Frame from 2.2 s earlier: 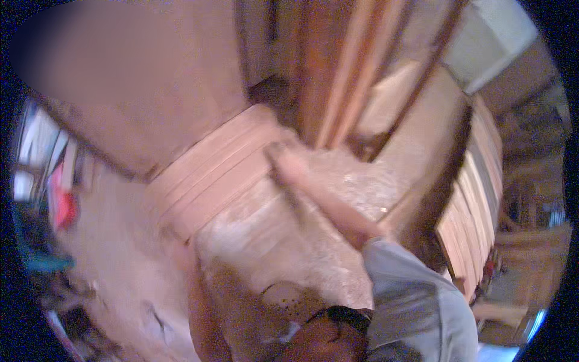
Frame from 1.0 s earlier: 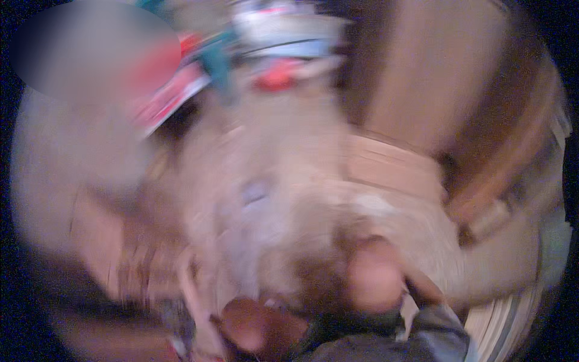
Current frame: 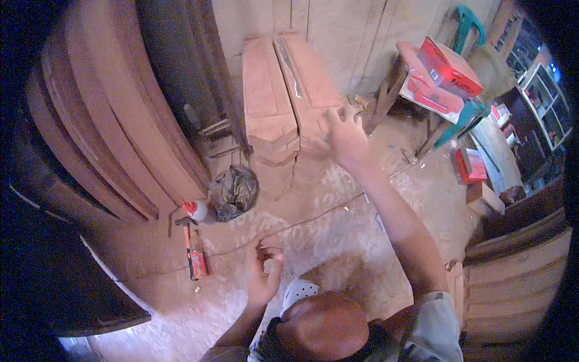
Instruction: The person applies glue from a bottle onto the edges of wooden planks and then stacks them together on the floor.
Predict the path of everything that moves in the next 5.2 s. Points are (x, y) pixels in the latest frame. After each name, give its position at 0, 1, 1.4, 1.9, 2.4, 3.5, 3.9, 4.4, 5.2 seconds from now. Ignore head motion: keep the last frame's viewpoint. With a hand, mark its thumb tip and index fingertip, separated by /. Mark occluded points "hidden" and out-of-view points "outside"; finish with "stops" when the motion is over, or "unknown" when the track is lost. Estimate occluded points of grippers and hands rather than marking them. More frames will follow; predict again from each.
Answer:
wooden planks with dark streak and glue line: (306, 80) (415, 223) (496, 268) (461, 303) (458, 301) stops
left hand: (284, 256)/(264, 234) (376, 184)/(378, 183) (491, 234)/(485, 233) (460, 295)/(452, 291) (456, 295)/(448, 293) (451, 272)/(460, 257) (435, 271)/(441, 255) (377, 251)/(382, 236) (276, 235)/(278, 233)
right hand: (319, 140)/(330, 114) (436, 306)/(440, 300) (454, 338)/(463, 331) (456, 354)/(452, 350) (459, 343)/(458, 349) (451, 332)/(465, 337) (438, 340)/(447, 344) (449, 318)/(457, 317) (263, 142)/(281, 113)

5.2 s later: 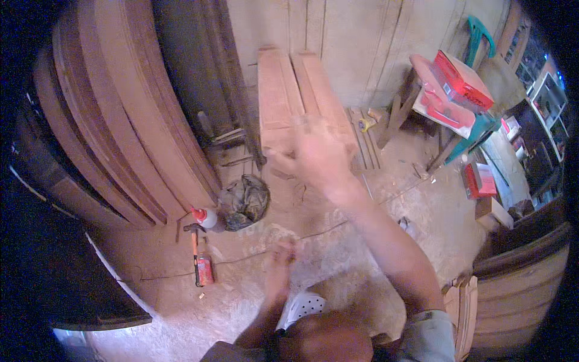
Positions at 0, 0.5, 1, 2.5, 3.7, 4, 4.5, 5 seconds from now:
pinkish wooden planks with pointed ends: (280, 101) (315, 151) (414, 267) (448, 330) (436, 328) (433, 328) (434, 329) (449, 323)
left hand: (287, 246)/(288, 244) (267, 176)/(288, 178) (408, 270)/(405, 234) (448, 299)/(445, 292) unknown
right hand: (279, 154)/(298, 126) (339, 239)/(341, 228) (423, 334)/(437, 324) outside outside outside outside (465, 359)/outside

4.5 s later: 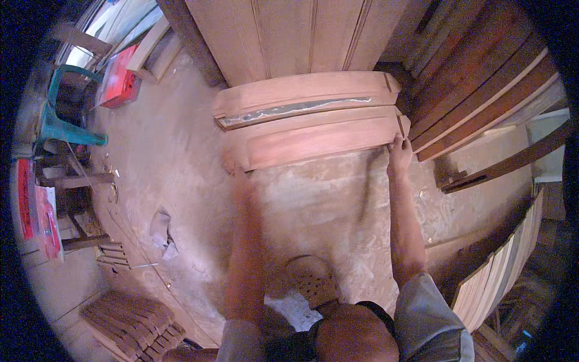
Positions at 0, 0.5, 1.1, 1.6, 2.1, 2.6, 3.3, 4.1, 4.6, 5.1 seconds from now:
pinkish wooden planks with pointed ends: (317, 138) (301, 137) stops
right hand: (400, 134)/(397, 135) (398, 81)/(411, 83) (387, 84)/(403, 85) (395, 84)/(406, 83) (322, 213)/(326, 197) (162, 290)/(145, 281) (125, 344)/(110, 323) (120, 342)/(120, 326) (120, 343)/(120, 327) (120, 337)/(120, 324)

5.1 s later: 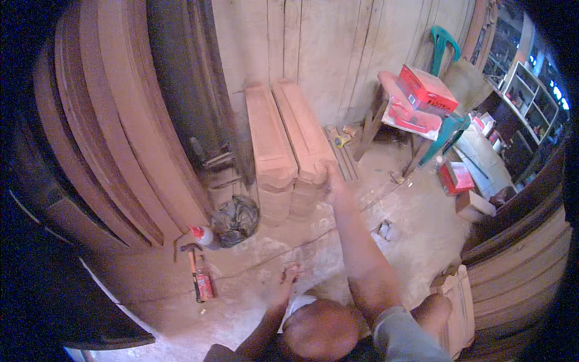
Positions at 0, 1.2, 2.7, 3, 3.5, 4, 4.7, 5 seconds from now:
pale wooden planks with pointed ends: (303, 129) (341, 197) (484, 297) (475, 301) stops
left hand: (294, 268)/(296, 265) (296, 196)/(305, 204) (474, 279)/(470, 268) (464, 277)/(456, 279) (469, 281)/(466, 283) (473, 255)/(463, 250) (470, 269)/(465, 261) (462, 265)/(459, 258)
right hand: (323, 162)/(322, 163) (377, 268)/(371, 261) (495, 336)/(492, 331) (490, 338)/(487, 333) (484, 342)/(483, 336) (484, 338)/(480, 341) (483, 339)/(482, 337) (485, 337)/(483, 335)

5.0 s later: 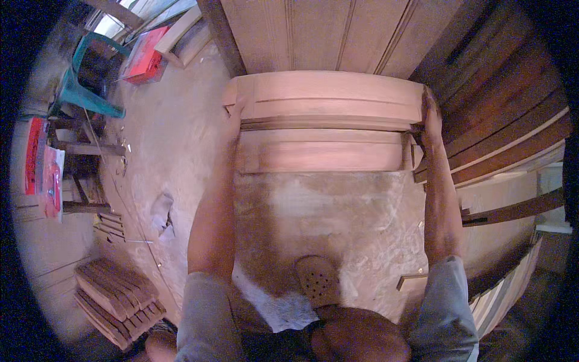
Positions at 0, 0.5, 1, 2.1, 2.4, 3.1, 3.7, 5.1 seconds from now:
left hand: (242, 99)/(234, 95) (236, 102)/(228, 98) (234, 102)/(229, 98) (239, 102)/(235, 100) (236, 97)/(229, 95) (202, 120)/(221, 99) (199, 101)/(215, 87) (214, 111)/(235, 119)
right hand: (431, 95)/(423, 89) (428, 92)/(420, 84) (425, 93)/(419, 84) (430, 103)/(425, 90) (427, 101)/(421, 89) (445, 122)/(430, 98) (446, 115)/(435, 105) (435, 123)/(412, 126)

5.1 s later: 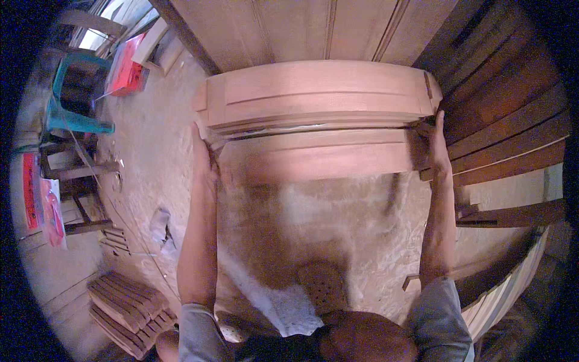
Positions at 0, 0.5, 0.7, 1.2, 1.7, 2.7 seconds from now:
left hand: (193, 123)/(218, 127) (211, 133)/(236, 154) (208, 130)/(234, 128) (215, 165)/(212, 164) (213, 173)/(235, 165) (186, 102)/(198, 108)
right hand: (440, 114)/(414, 118) (423, 117)/(412, 137) (428, 114)/(407, 124) (417, 164)/(432, 160) (417, 164)/(417, 154) (444, 102)/(433, 87)

